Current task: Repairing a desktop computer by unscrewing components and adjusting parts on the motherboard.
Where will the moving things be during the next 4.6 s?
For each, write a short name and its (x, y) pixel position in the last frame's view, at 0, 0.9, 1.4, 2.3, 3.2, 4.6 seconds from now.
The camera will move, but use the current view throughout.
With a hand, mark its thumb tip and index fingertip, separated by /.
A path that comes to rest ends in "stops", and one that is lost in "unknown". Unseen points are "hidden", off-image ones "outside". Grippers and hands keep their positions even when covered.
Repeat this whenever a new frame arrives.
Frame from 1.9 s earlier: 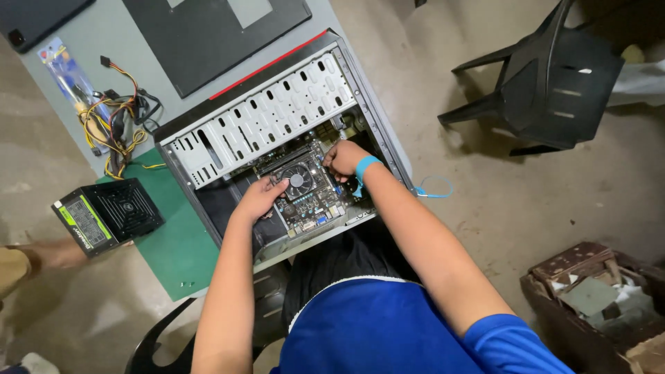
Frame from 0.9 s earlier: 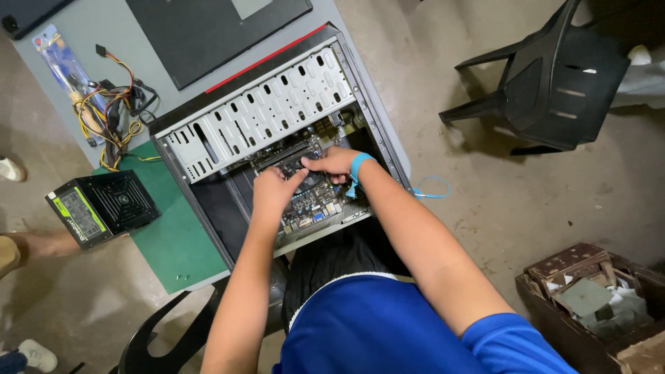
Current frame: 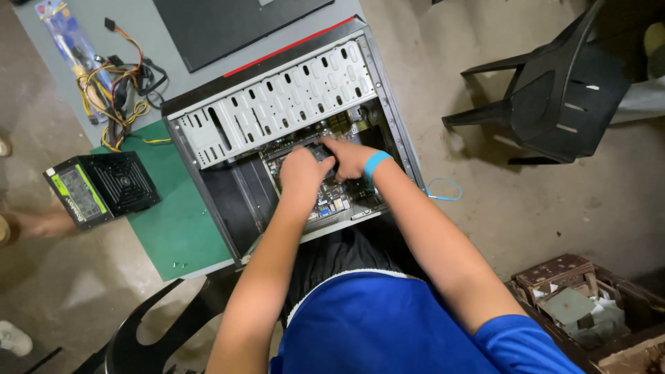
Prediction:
left hand: (336, 159)/(304, 162) (307, 171)/(288, 174) (297, 170)/(282, 174) (290, 172)/(279, 175) (318, 171)/(295, 172) (296, 183)/(285, 165)
right hand: (338, 187)/(319, 142) (325, 186)/(310, 148) (335, 168)/(323, 146) (328, 171)/(325, 165) (319, 156)/(324, 155) (320, 181)/(307, 145)

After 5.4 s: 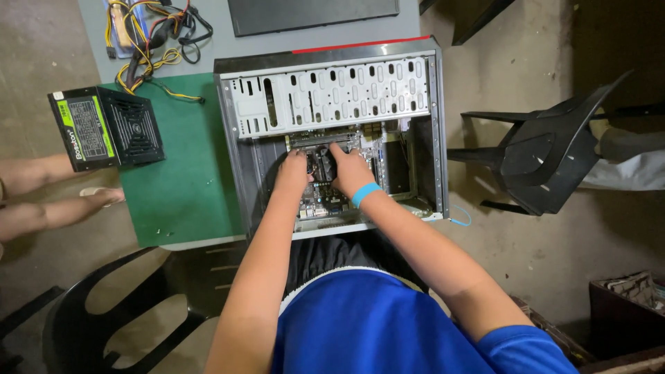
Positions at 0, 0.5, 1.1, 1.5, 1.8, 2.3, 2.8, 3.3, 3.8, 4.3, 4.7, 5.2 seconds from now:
left hand: (311, 178)/(302, 160) (309, 177)/(302, 162) (329, 192)/(302, 150) (337, 191)/(335, 141) (323, 187)/(334, 148) (324, 188)/(334, 149) (328, 187)/(335, 149) (328, 188)/(338, 149) (343, 170)/(345, 147) (329, 183)/(339, 147) stops
right hand: (335, 182)/(332, 148) (334, 172)/(328, 149) (323, 185)/(333, 149) (360, 172)/(364, 170) (364, 172)/(367, 168) (346, 169)/(351, 167) (333, 169)/(346, 170) (334, 169)/(345, 172) stops

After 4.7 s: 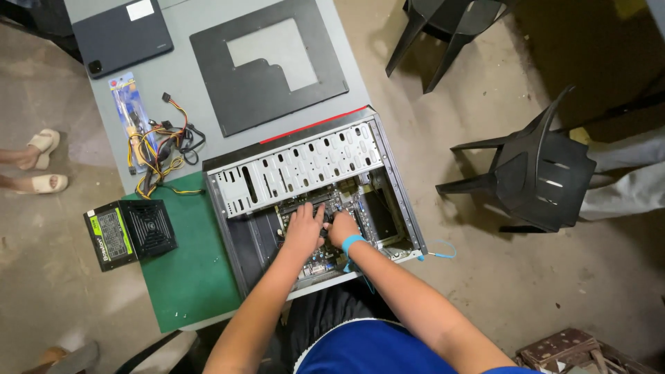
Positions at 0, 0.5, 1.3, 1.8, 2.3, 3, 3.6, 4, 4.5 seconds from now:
motherboard with CPU fan: (319, 235) (319, 232) (326, 230) (324, 230) (327, 230) (332, 226) (325, 230) stops
left hand: (320, 239)/(322, 204) (319, 241)/(321, 206) (317, 242)/(327, 217) (318, 240)/(324, 217) (321, 240)/(329, 210) (335, 235)/(334, 197) (323, 240)/(317, 207) (321, 244)/(323, 209) (321, 239)/(325, 207)
right hand: (324, 224)/(335, 219) (325, 221)/(336, 221) (401, 199)/(394, 174) (403, 197)/(395, 176) (407, 208)/(396, 177) (405, 211)/(392, 178) (398, 205)/(392, 179) (364, 232)/(359, 232) (329, 241)/(327, 219)

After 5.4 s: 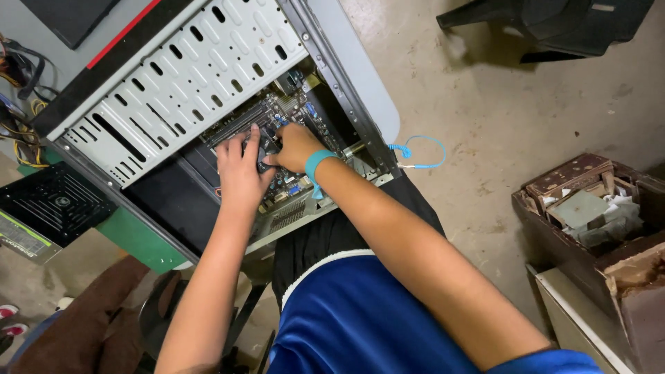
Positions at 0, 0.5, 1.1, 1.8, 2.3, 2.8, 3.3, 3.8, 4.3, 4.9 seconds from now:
left hand: (270, 165)/(256, 130) (270, 171)/(255, 128) (268, 173)/(254, 129) (269, 169)/(274, 138) (270, 170)/(271, 135) (271, 172)/(274, 140) (274, 169)/(276, 144) (268, 153)/(280, 146) (273, 165)/(276, 140) (278, 162)/(276, 138)
right hand: (267, 158)/(280, 136) (268, 152)/(281, 140) (283, 141)/(275, 147) (296, 156)/(287, 152) (290, 145)/(297, 155) (300, 147)/(305, 158) (304, 154)/(306, 157) (296, 150)/(301, 157) (294, 144)/(298, 154) (291, 146)/(295, 157)

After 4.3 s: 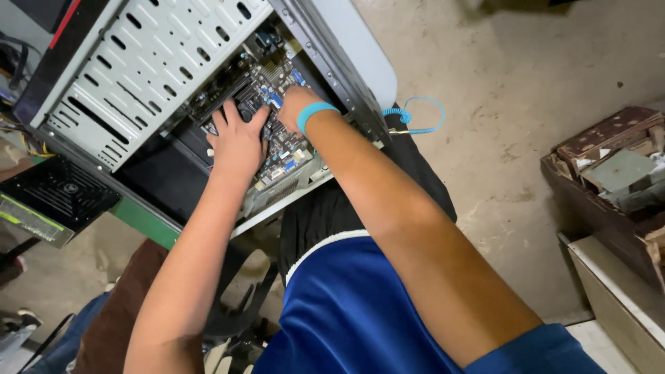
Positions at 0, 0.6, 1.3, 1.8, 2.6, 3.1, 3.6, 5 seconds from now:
left hand: (262, 139)/(262, 111) (267, 135)/(263, 109) (269, 136)/(235, 98) (269, 146)/(241, 98) (257, 115)/(241, 100) (270, 144)/(241, 97) (241, 153)/(226, 157) (237, 159)/(219, 151)
right hand: (285, 115)/(291, 125) (281, 117)/(287, 129) (268, 107)/(272, 107) (260, 123)/(278, 117) (273, 109)/(281, 104) (266, 108)/(280, 102) (273, 105)/(286, 96) (263, 110)/(283, 103)

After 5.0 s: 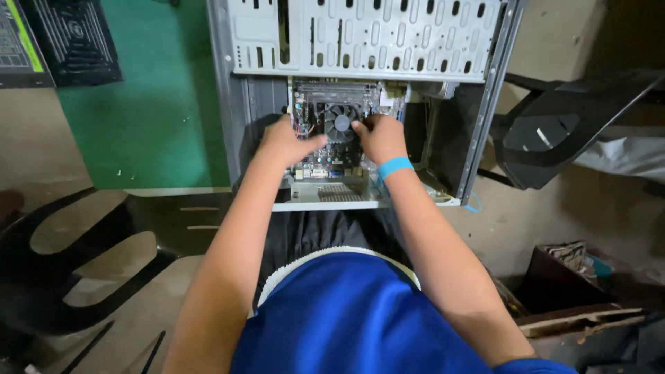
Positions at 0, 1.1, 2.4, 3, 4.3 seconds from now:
left hand: (327, 146)/(288, 124) (308, 125)/(306, 116) (300, 93)/(303, 93) (305, 91)/(311, 88) (326, 107)/(326, 103)
right hand: (356, 121)/(366, 126) (348, 145)/(339, 98) (324, 140)/(331, 100) (313, 91)/(319, 83) (322, 105)/(333, 90)

